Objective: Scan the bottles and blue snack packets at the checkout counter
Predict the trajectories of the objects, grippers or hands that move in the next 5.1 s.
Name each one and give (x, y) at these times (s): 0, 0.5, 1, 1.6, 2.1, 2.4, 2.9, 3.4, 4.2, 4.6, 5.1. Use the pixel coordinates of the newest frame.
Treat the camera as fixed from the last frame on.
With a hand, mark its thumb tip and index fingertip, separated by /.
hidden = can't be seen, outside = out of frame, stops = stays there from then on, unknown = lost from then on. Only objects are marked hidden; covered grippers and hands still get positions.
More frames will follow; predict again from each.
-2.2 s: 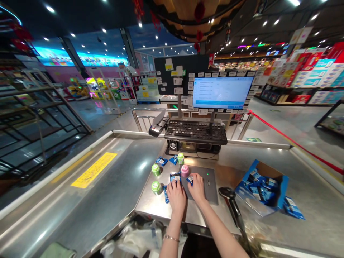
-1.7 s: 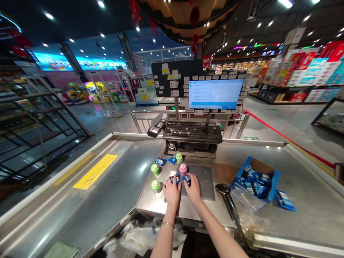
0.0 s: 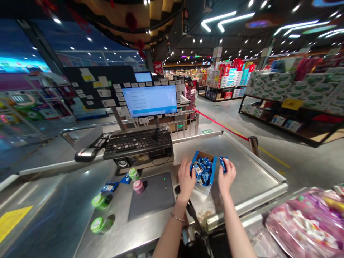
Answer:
small pink bottle: (139, 187) (139, 187) (139, 187) (134, 190) (192, 178) (218, 175) (220, 173) (200, 167) (204, 172) stops
small green bottle: (134, 175) (134, 175) (132, 179) (135, 182) (195, 165) (221, 163) (223, 162) (207, 158) (203, 162) stops
small green bottle: (100, 202) (100, 202) (100, 202) (100, 202) (100, 202) (100, 202) (100, 202) (100, 202) (100, 202) (95, 213) (136, 194)
small green bottle: (101, 225) (101, 225) (101, 225) (101, 225) (101, 225) (101, 225) (101, 225) (101, 225) (95, 236) (102, 235) (120, 216)
blue snack packet: (110, 187) (110, 187) (103, 194) (123, 190) (168, 170) (203, 161) hidden hidden hidden hidden hidden
blue snack packet: (126, 179) (126, 179) (124, 182) (125, 188) (176, 164) (206, 160) hidden hidden hidden hidden hidden
left hand: (192, 169)/(192, 162) (136, 188)/(136, 181) (127, 182)/(119, 182) (126, 192)/(122, 191) (173, 170)/(168, 166) (206, 165)/(206, 156) (208, 159)/(205, 151) (163, 178)/(164, 175) (105, 233)/(98, 227) (103, 235)/(92, 234) (126, 214)/(117, 211)
right hand: (221, 167)/(222, 159) (157, 178)/(155, 170) (130, 187)/(128, 176) (136, 193)/(134, 186) (190, 176)/(192, 172) (217, 172)/(221, 169) (221, 169)/(224, 167) (198, 168)/(200, 161) (123, 203)/(122, 194) (96, 218)/(87, 212) (137, 198)/(136, 189)

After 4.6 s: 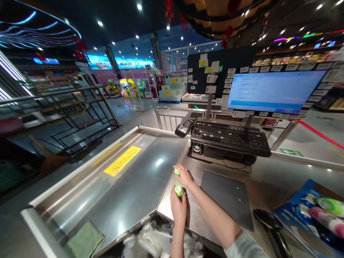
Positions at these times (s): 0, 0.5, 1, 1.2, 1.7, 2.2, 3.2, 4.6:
black handheld barcode scanner: (266, 220) (266, 220) (266, 220) (266, 220) (266, 220) (267, 211) outside (278, 222)
small green bottle: (177, 171) (218, 180) outside (335, 179) outside stops
small green bottle: (179, 191) (198, 188) (322, 198) (319, 192) (324, 196) (329, 201) (318, 202) (218, 185)
left hand: (183, 193)/(175, 185) (206, 191)/(197, 182) (332, 209)/(316, 186) (318, 198)/(303, 179) (318, 200)/(297, 177) (291, 215)/(280, 201) (315, 212)/(307, 192) (223, 189)/(215, 178)
right hand: (178, 176)/(174, 167) (220, 185)/(221, 175) outside outside outside (274, 220)/(273, 220) outside (297, 241)/(291, 238)

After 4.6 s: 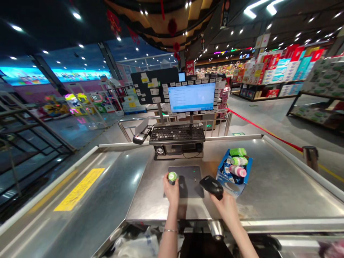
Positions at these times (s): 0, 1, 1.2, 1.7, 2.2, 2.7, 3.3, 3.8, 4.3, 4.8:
black handheld barcode scanner: (212, 187) (253, 174) (275, 176) (272, 176) (224, 185) (213, 187) (199, 186) (199, 185) (257, 177) (280, 177)
small pink bottle: (238, 171) (238, 171) (240, 168) (223, 167) (196, 173) (192, 175) (162, 184) (159, 180) stops
small green bottle: (172, 178) (159, 173) stops
left hand: (176, 179)/(169, 173) (225, 178)/(229, 171) (235, 175)/(242, 164) (227, 173)/(221, 164) (194, 181)/(196, 175) (189, 183)/(193, 177) (164, 185)/(162, 181) (170, 181)/(168, 174) (228, 173)/(231, 166) (243, 159)/(234, 154)
right hand: (213, 192)/(214, 192) (239, 183)/(240, 182) (254, 182)/(253, 184) (252, 185)/(252, 187) (222, 193)/(221, 190) (217, 194)/(217, 192) (203, 193)/(205, 192) (202, 191)/(202, 192) (243, 183)/(244, 186) (257, 184)/(256, 187)

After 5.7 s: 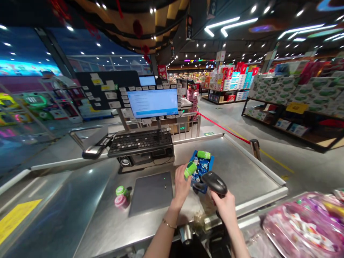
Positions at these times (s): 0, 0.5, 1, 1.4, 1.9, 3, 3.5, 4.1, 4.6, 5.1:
black handheld barcode scanner: (214, 183) (186, 195) (184, 196) (184, 194) (170, 202) (220, 182) (222, 181) (190, 197) (185, 197) (180, 197)
small green bottle: (190, 170) (165, 185) (163, 189) (163, 190) (124, 218) (119, 213) stops
small green bottle: (204, 155) (204, 155) (204, 155) (204, 155) (204, 155) (204, 155) (199, 152) (171, 177) (163, 179) (141, 188)
left hand: (189, 175)/(188, 165) (163, 200)/(169, 193) (161, 204)/(169, 200) (158, 202)/(162, 193) (125, 223)/(124, 212) (203, 159)/(202, 149) (203, 156)/(199, 149) (168, 178)/(165, 173) (161, 180)/(159, 175) (145, 190)/(141, 184)
right hand: (211, 189)/(212, 191) (185, 202)/(186, 199) (185, 204)/(184, 198) (183, 201)/(184, 197) (169, 209)/(171, 210) (216, 183)/(216, 186) (218, 184)/(218, 185) (191, 203)/(191, 199) (185, 204)/(186, 199) (179, 204)/(182, 202)

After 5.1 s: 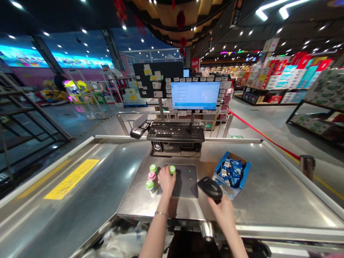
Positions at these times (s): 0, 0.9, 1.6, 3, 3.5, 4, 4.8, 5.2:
black handheld barcode scanner: (210, 189) (230, 186) (259, 189) (251, 189) (228, 186) (228, 184) (233, 188) (235, 187)
small green bottle: (171, 171) (162, 167) stops
blue snack packet: hidden hidden hidden (227, 163) (215, 169) (206, 168) (168, 178) (168, 178)
open blue cardboard box: (232, 173) (232, 173) (229, 165) (232, 167) stops
left hand: (174, 173)/(171, 167) (215, 173)/(217, 163) (230, 163)/(229, 156) (224, 168)/(219, 155) (213, 174)/(208, 163) (204, 173)/(199, 163) (203, 181)/(201, 173) (225, 175)/(227, 161)
right hand: (210, 195)/(211, 195) (229, 190)/(229, 189) (256, 192)/(255, 191) (248, 192)/(247, 190) (229, 193)/(229, 189) (226, 191)/(226, 187) (228, 192)/(230, 189) unknown

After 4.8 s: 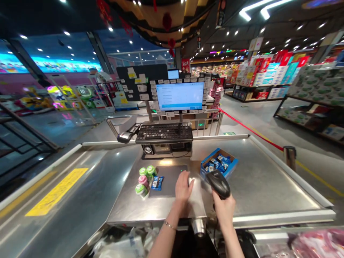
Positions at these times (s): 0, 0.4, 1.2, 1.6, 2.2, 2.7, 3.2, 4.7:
black handheld barcode scanner: (218, 184) (219, 183) (223, 182) (208, 185) (207, 186) (204, 186) (211, 184) (211, 185)
blue snack packet: hidden hidden (207, 167) (191, 170) (190, 170) (168, 185) (155, 187) (155, 187)
left hand: (191, 181)/(190, 173) (213, 172)/(215, 159) (208, 172)/(205, 161) (195, 174)/(191, 163) (193, 174)/(191, 163) (171, 187)/(170, 182) (178, 182)/(181, 174) (194, 168)/(196, 170)

